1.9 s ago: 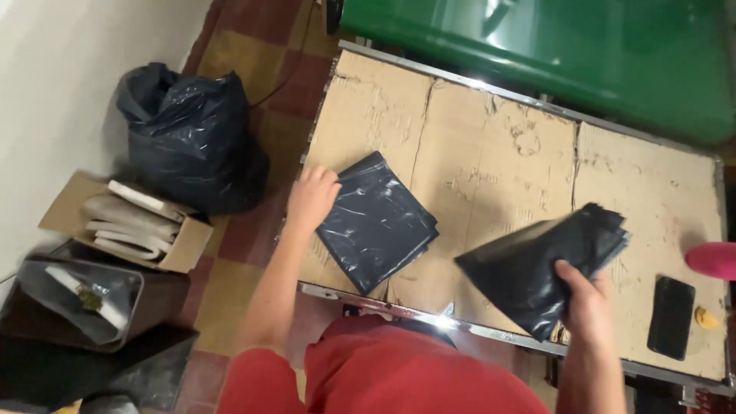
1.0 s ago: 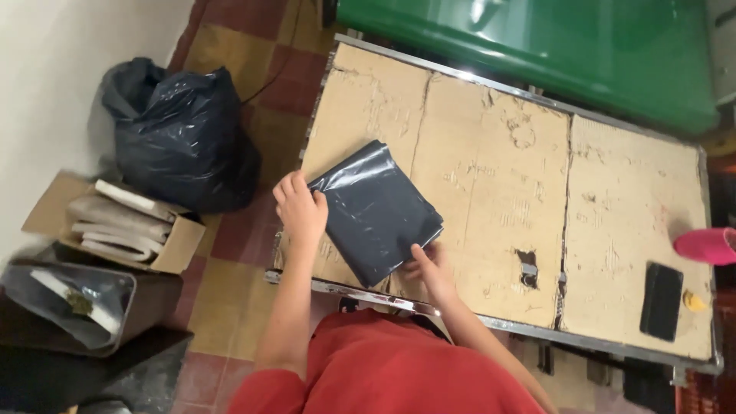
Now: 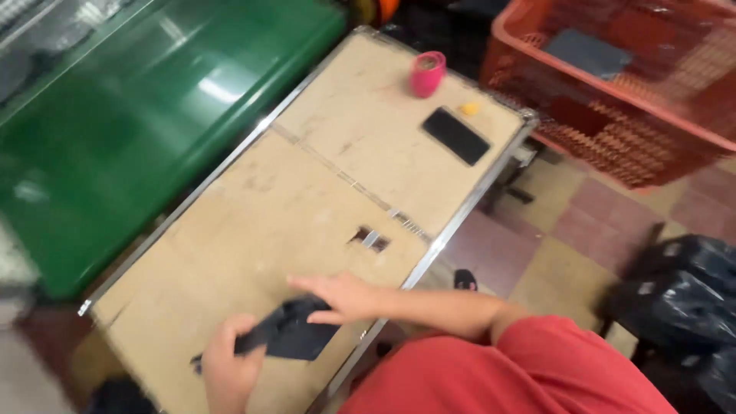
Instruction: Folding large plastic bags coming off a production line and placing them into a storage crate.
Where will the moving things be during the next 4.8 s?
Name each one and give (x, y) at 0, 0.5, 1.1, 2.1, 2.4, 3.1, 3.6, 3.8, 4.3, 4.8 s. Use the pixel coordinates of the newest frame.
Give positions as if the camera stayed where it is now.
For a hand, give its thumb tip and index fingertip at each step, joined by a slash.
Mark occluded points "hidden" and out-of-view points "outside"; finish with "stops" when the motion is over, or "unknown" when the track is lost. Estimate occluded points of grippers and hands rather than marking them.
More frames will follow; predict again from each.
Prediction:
folded black plastic bag: (282, 331) (580, 51) (560, 79) (571, 54) (579, 60) hidden hidden hidden hidden hidden
folded black plastic bag: hidden (609, 28) (563, 76) hidden hidden hidden hidden hidden hidden hidden
left hand: (262, 333)/(258, 325) (427, 196)/(421, 187) (406, 227)/(398, 223) (419, 201)/(411, 205) (401, 235)/(395, 236) (323, 326)/(317, 326) (275, 320)/(275, 326) (279, 317)/(280, 325) (264, 290)/(266, 294) (213, 228)/(216, 231)
right hand: (311, 317)/(293, 278) (622, 50)/(622, 41) (585, 74)/(596, 78) (541, 83)/(538, 57) (539, 69)/(537, 66) (364, 238)/(350, 225) (346, 273)/(331, 249) (343, 271)/(330, 248) (337, 248)/(334, 238) (298, 139)/(297, 141)

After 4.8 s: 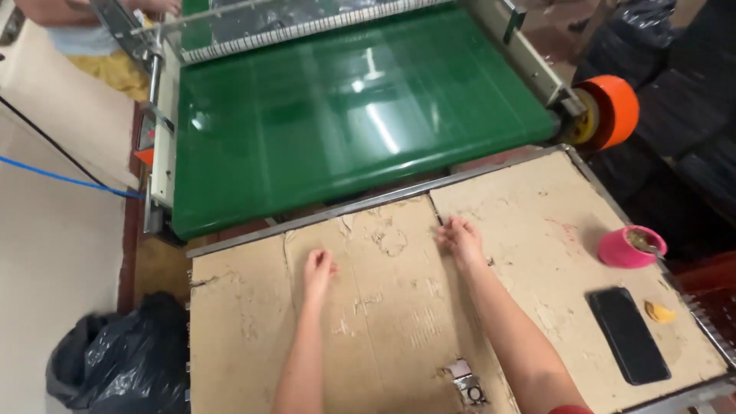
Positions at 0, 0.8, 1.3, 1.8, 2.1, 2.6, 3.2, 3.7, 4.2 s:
large black plastic bag: (253, 25) (253, 25) (267, 222) (294, 357) (301, 355) (288, 408) (294, 409) outside outside
left hand: (328, 251)/(327, 253) (283, 209)/(301, 207) (290, 298)/(296, 284) outside (318, 298)/(319, 288) outside outside outside outside
right hand: (454, 221)/(451, 221) (451, 156)/(440, 170) (453, 281)/(422, 292) (420, 387)/(425, 383) outside/(421, 367) (415, 387)/(406, 392) (404, 376)/(417, 376) outside/(404, 403) outside

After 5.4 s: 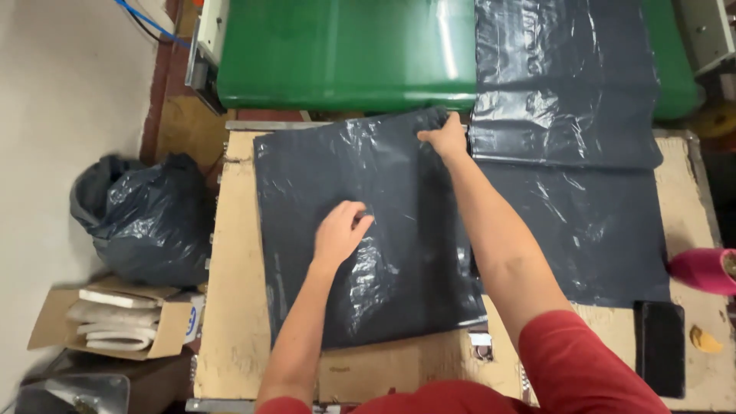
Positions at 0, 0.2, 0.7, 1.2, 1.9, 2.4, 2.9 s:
large black plastic bag: (368, 228) (367, 237) (362, 296) (358, 306) (373, 345) (348, 319) (318, 331)
large black plastic bag: (569, 144) (569, 144) (569, 144) (569, 144) (569, 144) (569, 144) (546, 170)
left hand: (365, 213)/(358, 205) (321, 191)/(353, 199) (258, 256)/(269, 254) (365, 298)/(342, 264) (347, 348)/(350, 354) (287, 306)/(279, 300) (461, 277)/(476, 240)
right hand: (420, 136)/(446, 116) (415, 162)/(426, 147) (459, 317)/(452, 311) (360, 287)/(372, 244) (374, 410)/(370, 386) (450, 342)/(447, 335) (484, 279)/(500, 265)

